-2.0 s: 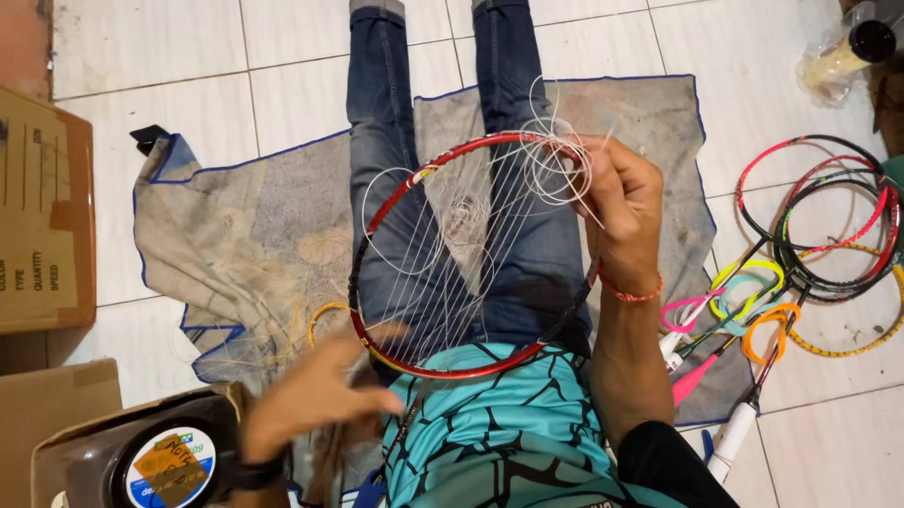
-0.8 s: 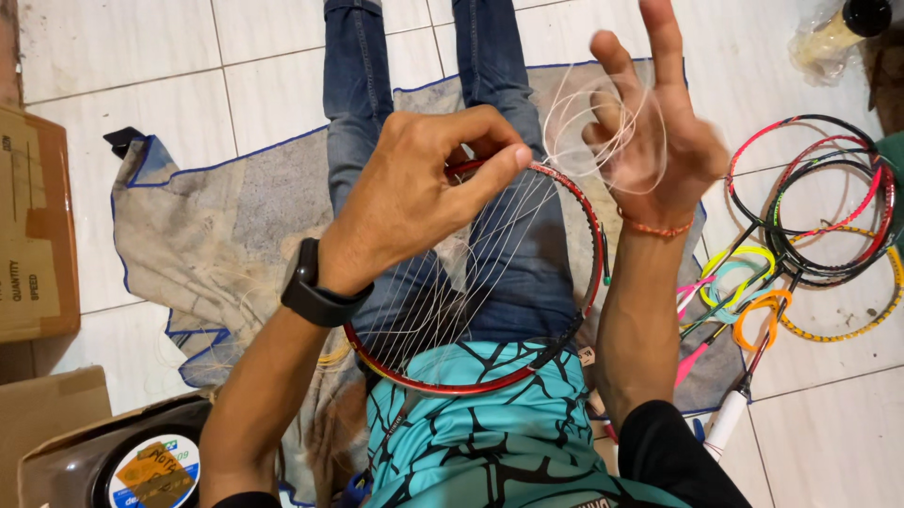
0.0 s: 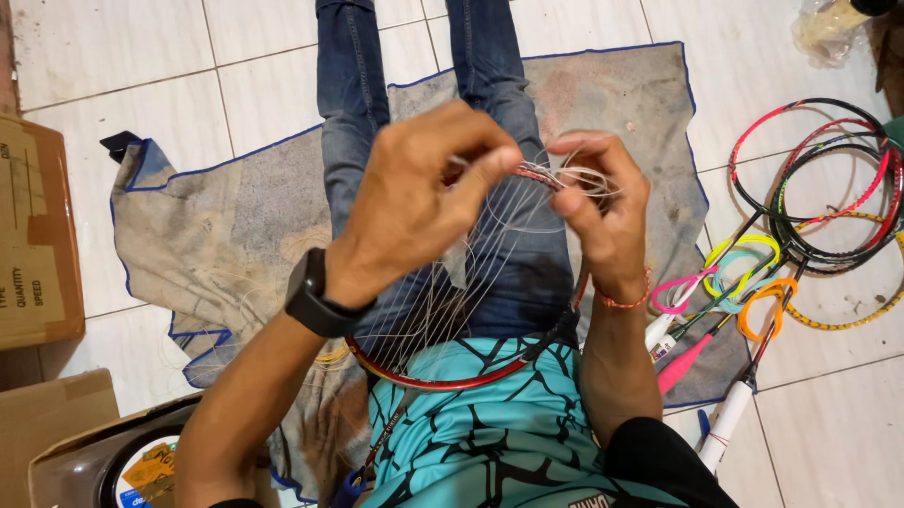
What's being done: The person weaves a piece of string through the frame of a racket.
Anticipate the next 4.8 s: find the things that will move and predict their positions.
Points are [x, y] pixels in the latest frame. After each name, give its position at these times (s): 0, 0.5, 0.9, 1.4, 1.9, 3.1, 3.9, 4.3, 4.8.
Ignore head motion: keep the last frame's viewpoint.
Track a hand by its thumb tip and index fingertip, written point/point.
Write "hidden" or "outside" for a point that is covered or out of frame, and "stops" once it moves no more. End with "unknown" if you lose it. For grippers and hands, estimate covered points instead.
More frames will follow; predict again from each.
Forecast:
red and black badminton racket: [459, 279] [436, 270] [422, 240] [412, 251] [383, 265] [457, 290] [465, 292] [470, 296] [473, 289]
white racket string: [562, 181] [487, 151] [507, 136] [462, 106] [451, 132] [551, 171] [557, 189] [569, 168] [548, 191]
left hand: [518, 149]/[512, 166] outside/[303, 31] outside/[307, 11] [395, 56]/[408, 86] [238, 54]/[298, 85] [511, 186]/[522, 189] [540, 188]/[520, 184] [546, 197]/[525, 190] [544, 192]/[533, 172]
right hand: [561, 192]/[554, 153] [515, 209]/[538, 184] [555, 195]/[574, 148] [427, 190]/[438, 138] [468, 161]/[450, 151] [676, 91]/[650, 29] [550, 246]/[564, 200] [685, 64]/[670, 80] [596, 157]/[593, 149]

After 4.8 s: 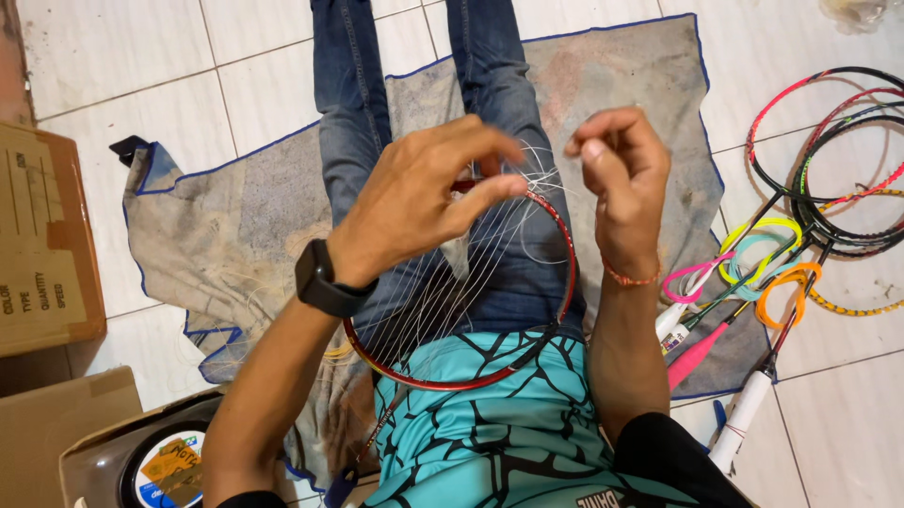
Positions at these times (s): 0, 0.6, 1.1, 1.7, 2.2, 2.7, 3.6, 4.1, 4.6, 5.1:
red and black badminton racket: [458, 289] [460, 290] [458, 296] [455, 278] [429, 252] [425, 249] [422, 253] [426, 252] [427, 256] [421, 259]
white racket string: [537, 183] [521, 208] [524, 214] [537, 166] [474, 148] [446, 153] [450, 173] [449, 174] [476, 187] [471, 163]
left hand: [527, 186]/[517, 165] [488, 182]/[467, 175] [511, 191]/[484, 195] [415, 119]/[412, 130] [379, 121]/[377, 119] [188, 12]/[163, 30] [365, 103]/[392, 96] [235, 105]/[255, 68] [482, 150]/[478, 159] [454, 142]/[441, 158]
right hand: [589, 144]/[586, 136] [534, 194]/[523, 187] [535, 213]/[523, 172] [639, 86]/[628, 108] [505, 191]/[509, 194] [487, 181]/[479, 164] [489, 185]/[480, 164] [497, 185]/[487, 160] [490, 184]/[480, 161] [488, 191]/[477, 166]

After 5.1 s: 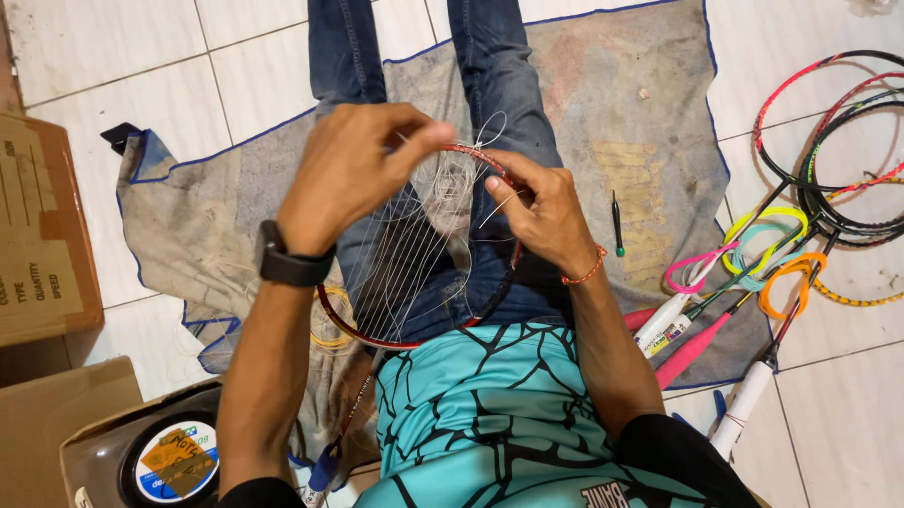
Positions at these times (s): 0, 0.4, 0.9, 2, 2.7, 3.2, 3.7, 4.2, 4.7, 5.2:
white racket string: [473, 152] [474, 134] [476, 158] [518, 137] [525, 126] [490, 127] [515, 129] [511, 162] [509, 128] [505, 133]
left hand: [455, 130]/[441, 147] [459, 124]/[454, 121] [358, 49]/[358, 20] [502, 142]/[489, 149] [492, 108]/[496, 122] [466, 85]/[480, 43] [503, 147]/[496, 148] [496, 146]/[490, 155] [498, 132]/[487, 154] [485, 134]/[479, 152]
right hand: [490, 182]/[479, 156] [488, 139]/[482, 151] [500, 135]/[499, 151] [538, 88]/[525, 91] [568, 98]/[557, 81] [488, 145]/[487, 137] [556, 86]/[540, 111] [537, 137]/[536, 145] [499, 152]/[507, 153] [500, 147]/[504, 152]

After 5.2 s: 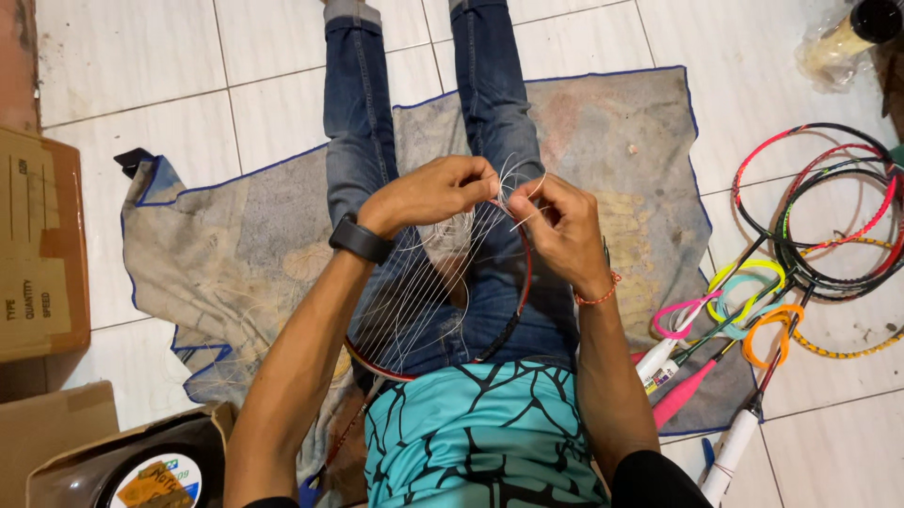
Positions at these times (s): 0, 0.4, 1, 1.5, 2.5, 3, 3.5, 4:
white racket string: [513, 186] [508, 182] [528, 181] [493, 173] [490, 201] [499, 197] [510, 190] [512, 193]
right hand: [507, 199]/[511, 202] [491, 205]/[499, 204] [633, 154]/[620, 151] [506, 185]/[493, 180] [500, 194]/[486, 185] [543, 169]/[540, 177] [576, 161]/[565, 142] [540, 163]/[530, 165]

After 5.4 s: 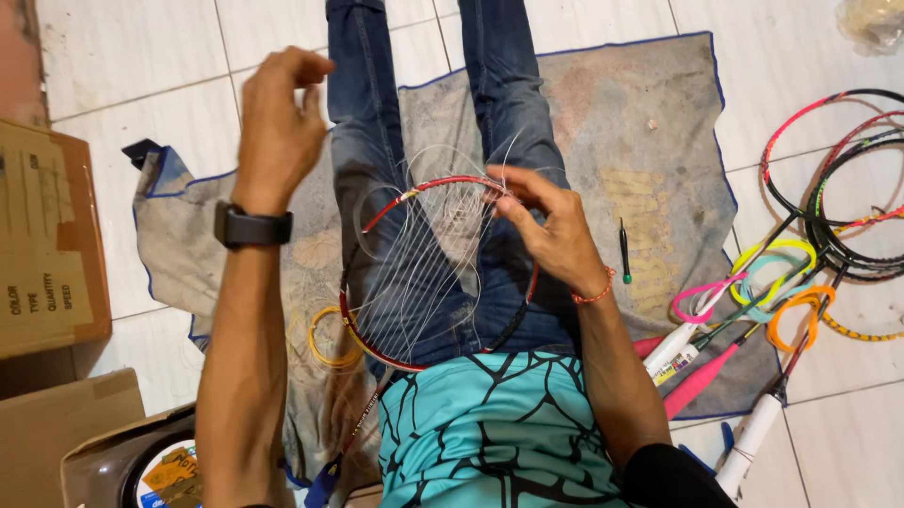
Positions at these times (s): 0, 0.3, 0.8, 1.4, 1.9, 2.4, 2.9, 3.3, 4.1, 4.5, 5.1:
red and black badminton racket: [438, 275] [434, 279] [426, 261] [412, 262] [430, 285] [445, 286] [446, 283] [448, 290] [431, 288] [447, 289] [442, 259]
white racket string: [473, 176] [485, 175] [476, 162] [451, 169] [494, 195] [447, 201] [454, 185] [515, 174] [475, 177] [493, 162] [467, 181]
left hand: [316, 91]/[332, 71] [473, 161]/[473, 168] [443, 120]/[439, 134] [435, 114]/[439, 119] [490, 223]/[455, 190] [250, 5]/[249, 60] [114, 40]/[53, 1] [378, 100]/[394, 69] [365, 26]/[383, 48] [439, 60]/[455, 83] [400, 60]/[419, 76]
right hand: [499, 202]/[489, 173] [498, 208]/[494, 166] [508, 205]/[519, 179] [467, 183]/[449, 164] [505, 208]/[489, 183] [519, 220]/[509, 195] [522, 220]/[514, 196] [542, 196]/[519, 187] [526, 203]/[508, 192] [539, 193]/[539, 195] [508, 186]/[495, 158]

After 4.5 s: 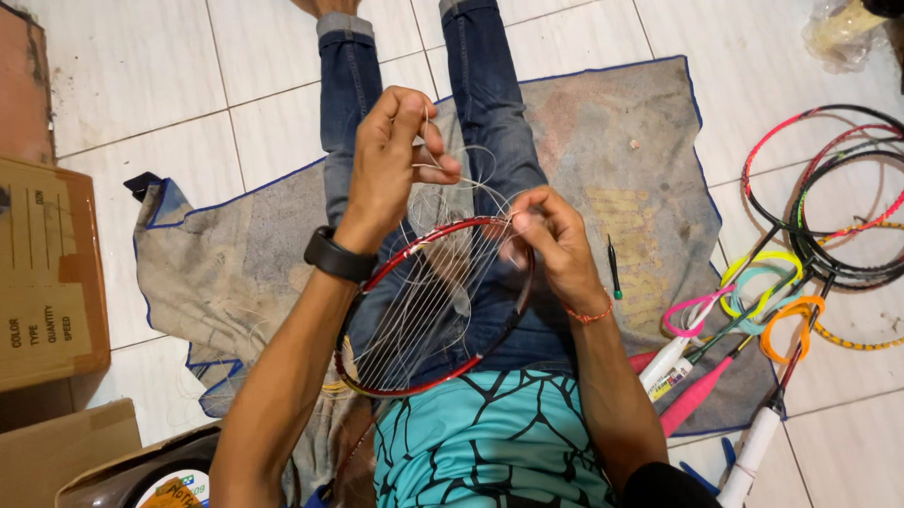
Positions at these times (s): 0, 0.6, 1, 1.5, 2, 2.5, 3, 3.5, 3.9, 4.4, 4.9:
red and black badminton racket: [434, 309] [430, 281] [429, 285] [431, 296] [426, 304] [427, 304] [440, 296] [441, 298] [444, 295] stops
white racket string: [473, 188] [449, 205] [419, 175] [452, 194] [493, 207] [454, 185] [507, 201] [515, 189] [522, 192] [506, 202] [490, 182]
left hand: [418, 96]/[434, 116] [382, 97]/[401, 110] [175, 33]/[197, 47] [200, 103]/[225, 114] [485, 213]/[496, 194] [230, 17]/[243, 40] [492, 198]/[489, 205] [498, 196]/[491, 215] [513, 196]/[509, 205] [509, 173]/[497, 192] [484, 97]/[486, 103]
right hand: [518, 215]/[519, 217] [490, 210]/[478, 183] [499, 223]/[482, 194] [506, 209]/[490, 199] [508, 215]/[494, 213] [509, 220]/[495, 203] [538, 185]/[523, 173] [553, 169]/[549, 159] [557, 172]/[554, 160] [530, 185]/[522, 176] [514, 208]/[508, 192]

